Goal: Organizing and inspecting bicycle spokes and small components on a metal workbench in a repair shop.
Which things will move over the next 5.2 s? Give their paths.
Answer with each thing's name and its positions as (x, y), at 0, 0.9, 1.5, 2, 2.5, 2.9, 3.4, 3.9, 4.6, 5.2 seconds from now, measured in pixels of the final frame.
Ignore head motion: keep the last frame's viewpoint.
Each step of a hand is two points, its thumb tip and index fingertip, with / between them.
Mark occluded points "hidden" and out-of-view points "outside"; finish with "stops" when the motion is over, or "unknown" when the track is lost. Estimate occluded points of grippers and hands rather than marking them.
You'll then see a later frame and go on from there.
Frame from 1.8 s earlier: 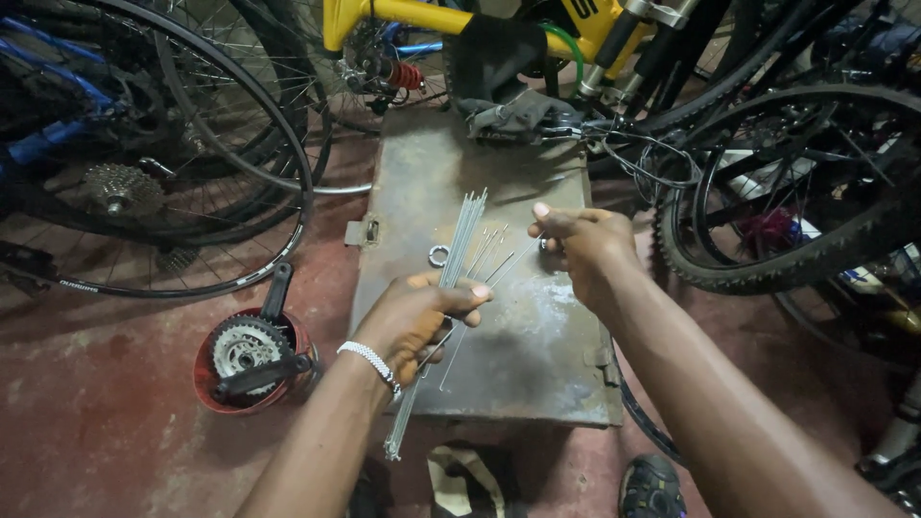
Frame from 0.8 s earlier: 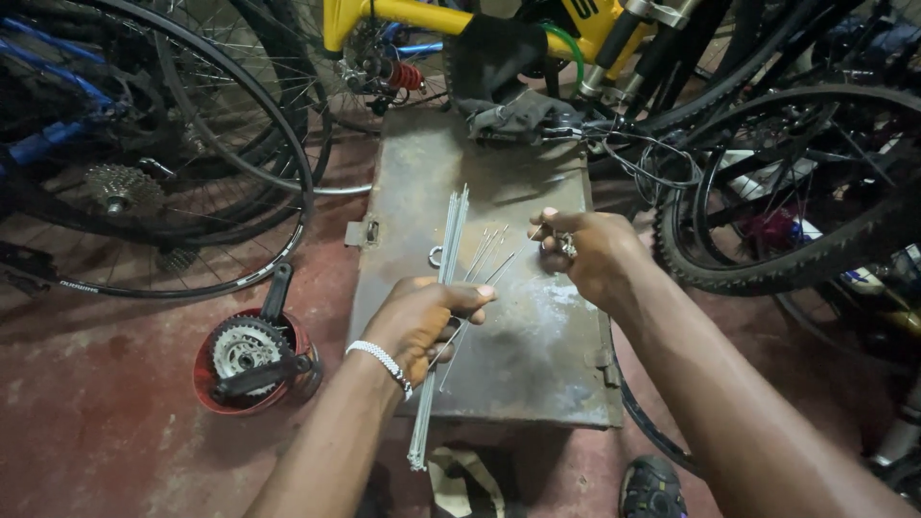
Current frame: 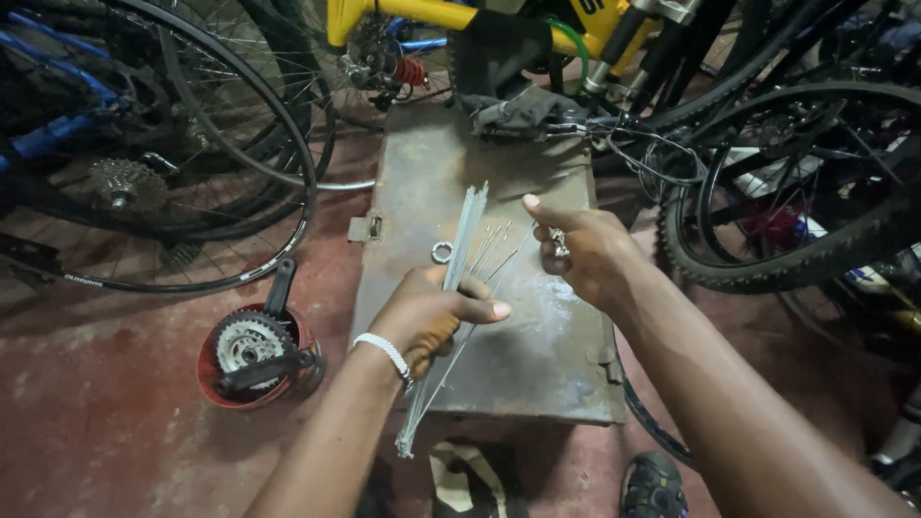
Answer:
bundle of silver spokes: (443, 314) (451, 302) (455, 304) (449, 297) (449, 300) (447, 297) (448, 307) (440, 315) (464, 333) (469, 335)
left hand: (500, 312)/(489, 299) (504, 307)/(491, 294) (500, 316)/(481, 303) (502, 320)/(482, 311) (493, 316)/(483, 309) (489, 315)/(479, 306) (478, 319)/(471, 317) (470, 281)/(473, 291) (497, 289)/(509, 303) (500, 287)/(520, 305)
right hand: (527, 203)/(536, 217) (541, 199)/(550, 210) (545, 196)/(551, 210) (542, 196)/(550, 212) (544, 201)/(549, 215) (542, 204)/(549, 218) (563, 194)/(558, 223) (534, 231)/(532, 234) (518, 235)/(523, 234) (515, 237)/(520, 234)

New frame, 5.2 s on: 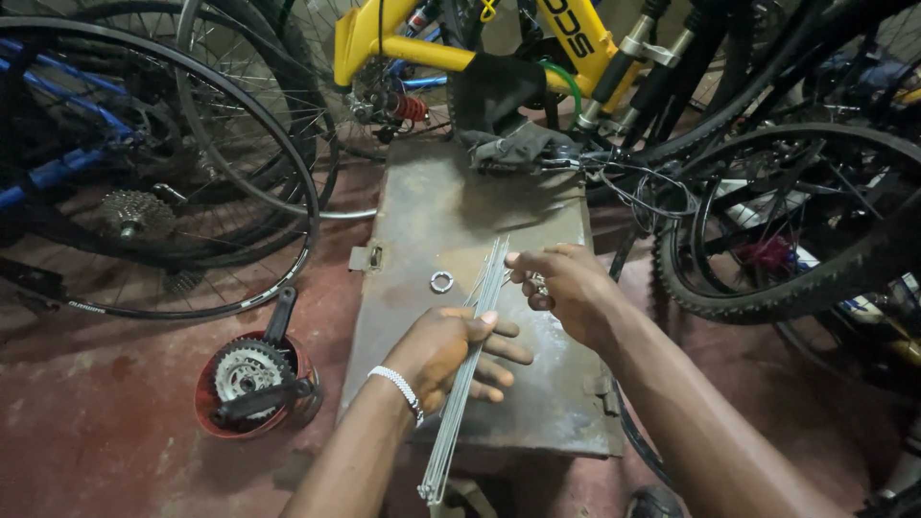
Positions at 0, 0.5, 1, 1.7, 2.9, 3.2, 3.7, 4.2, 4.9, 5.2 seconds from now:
bundle of silver spokes: (466, 366) (450, 348) (449, 345) (445, 343) (448, 347) (437, 332) (445, 333) (446, 333) (447, 339) (459, 349)
handful of small silver spoke nipples: (538, 283) (545, 280) (549, 278) (555, 279) stops
left hand: (496, 318)/(516, 336) (477, 316)/(484, 330) (490, 318)/(489, 317) (491, 315)/(488, 320) (485, 315)/(489, 323) (477, 319)/(474, 319) (493, 315)/(486, 314) (491, 309)/(485, 311) (491, 317)/(486, 319) (516, 329)/(507, 332)
right hand: (510, 269)/(515, 267) (524, 256)/(523, 255) (530, 258)/(525, 257) (534, 249)/(530, 252) (523, 253)/(526, 249) (525, 247)/(527, 250) (529, 242)/(535, 250) (548, 243)/(536, 246) (527, 248)/(534, 255) (528, 247)/(532, 252)

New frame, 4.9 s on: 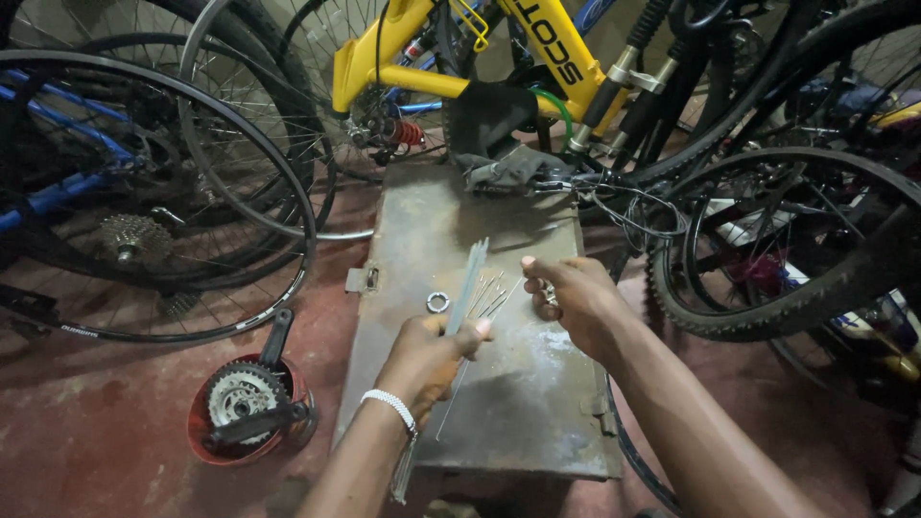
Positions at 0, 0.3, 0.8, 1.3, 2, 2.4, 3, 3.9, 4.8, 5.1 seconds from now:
bundle of silver spokes: (443, 360) (456, 369) (448, 347) (450, 352) (445, 348) (434, 343) (453, 364) stops
left hand: (487, 337)/(483, 339) (511, 349)/(503, 352) (496, 363)/(473, 341) (504, 359)/(469, 346) (484, 353)/(473, 350) (479, 336)/(461, 328) (494, 334)/(489, 350) (469, 319)/(482, 339) (497, 329)/(486, 334) (495, 326)/(486, 328)
right hand: (522, 268)/(529, 275) (522, 267)/(526, 272) (522, 269)/(526, 279) (515, 275)/(521, 283) (524, 270)/(532, 278) (537, 267)/(538, 277) (508, 267)/(505, 277) (522, 272)/(520, 276) (558, 283)/(541, 259) (550, 279)/(539, 261)

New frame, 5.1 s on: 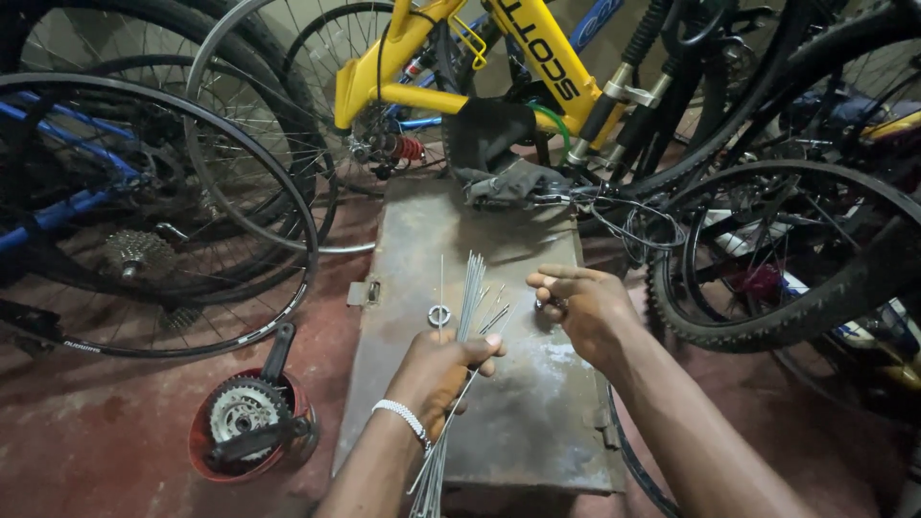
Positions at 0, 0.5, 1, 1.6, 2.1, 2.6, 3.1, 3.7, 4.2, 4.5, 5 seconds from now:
right hand: (550, 293)/(539, 275) (560, 264)/(543, 268) (542, 275)/(534, 264) (548, 260)/(534, 271) (547, 258)/(531, 272) (540, 259)/(526, 274) (537, 262)/(522, 275) (535, 271)/(529, 274) (533, 270)/(540, 276) stops

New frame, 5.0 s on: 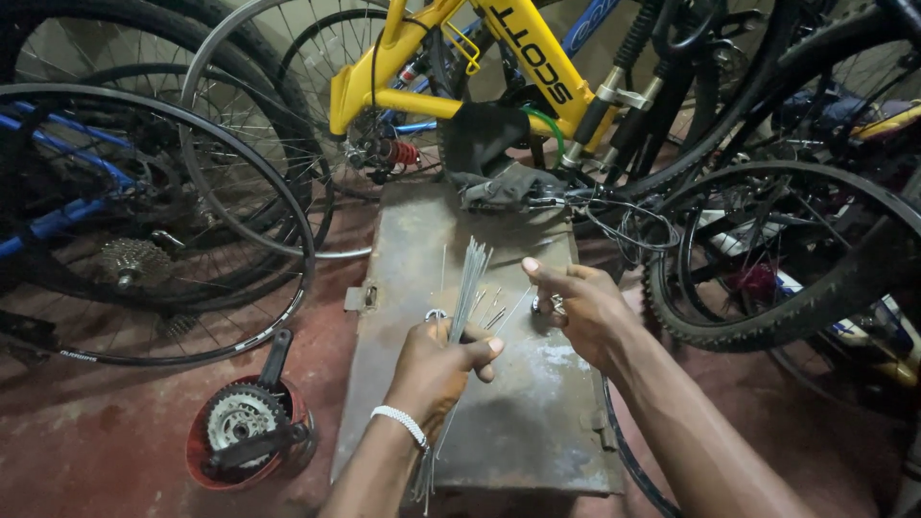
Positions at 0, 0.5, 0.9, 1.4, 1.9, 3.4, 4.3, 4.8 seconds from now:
handful of small silver spoke nipples: (557, 304) (554, 307) (555, 305) (556, 305) (553, 302) (528, 307) (545, 301) (547, 296)
left hand: (499, 346)/(492, 347) (491, 347)/(487, 346) (496, 345)/(489, 343) (496, 345)/(490, 344) (495, 346)/(489, 342) (484, 351)/(469, 351) (496, 328)/(509, 332) (497, 330)/(491, 336)
right hand: (523, 265)/(538, 281) (524, 272)/(529, 283) (522, 269)/(530, 279) (523, 264)/(538, 279) (527, 263)/(531, 276) (495, 251)/(501, 274) (515, 259)/(533, 274) (540, 274)/(524, 265)

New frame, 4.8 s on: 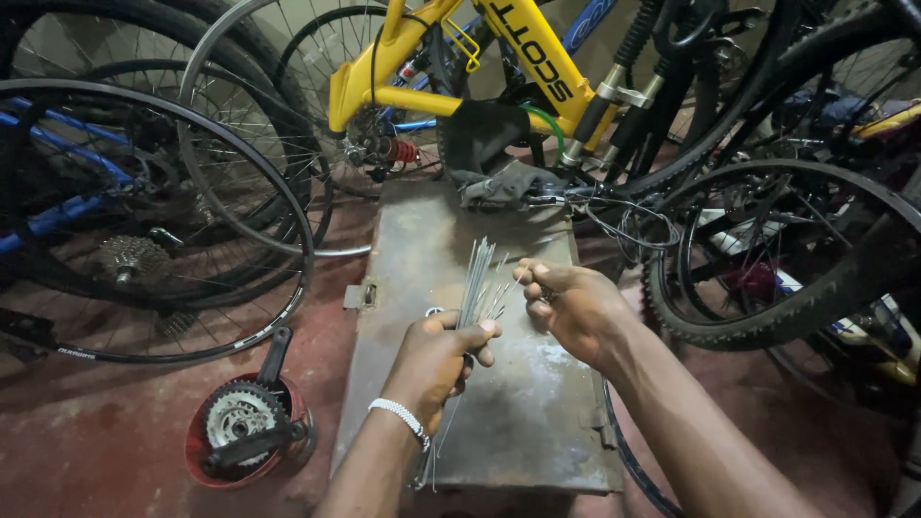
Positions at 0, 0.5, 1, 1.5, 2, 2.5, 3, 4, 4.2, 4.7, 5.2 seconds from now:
left hand: (497, 328)/(491, 335) (483, 334)/(479, 347) (484, 335)/(480, 346) (487, 335)/(483, 346) (487, 336)/(477, 339) (489, 336)/(486, 345) (489, 337)/(485, 348) (488, 340)/(485, 343) (499, 347)/(473, 333) (502, 339)/(485, 338) (510, 345)/(489, 343)
right hand: (540, 272)/(524, 264) (522, 272)/(518, 279) (522, 279)/(516, 278) (520, 263)/(517, 280) (525, 260)/(522, 277) (523, 260)/(520, 276) (525, 260)/(520, 276) (521, 261)/(526, 278) (513, 264)/(527, 283) (530, 252)/(507, 271) (526, 259)/(510, 272)

